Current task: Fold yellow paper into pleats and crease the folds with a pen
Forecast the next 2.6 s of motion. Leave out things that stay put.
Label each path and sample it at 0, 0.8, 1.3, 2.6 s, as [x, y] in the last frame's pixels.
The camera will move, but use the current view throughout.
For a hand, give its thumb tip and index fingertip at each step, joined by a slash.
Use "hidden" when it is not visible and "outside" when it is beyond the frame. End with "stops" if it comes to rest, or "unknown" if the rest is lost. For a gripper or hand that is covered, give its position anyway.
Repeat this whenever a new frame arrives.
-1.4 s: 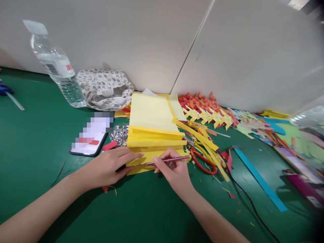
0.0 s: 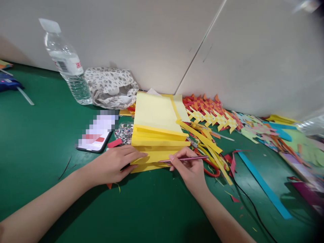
thin metallic pink pen: [184, 159] [164, 159] [184, 158] [169, 162]
right hand: [169, 155]/[176, 161] [151, 158]/[158, 163] [169, 156]/[175, 163] [154, 158]/[160, 165]

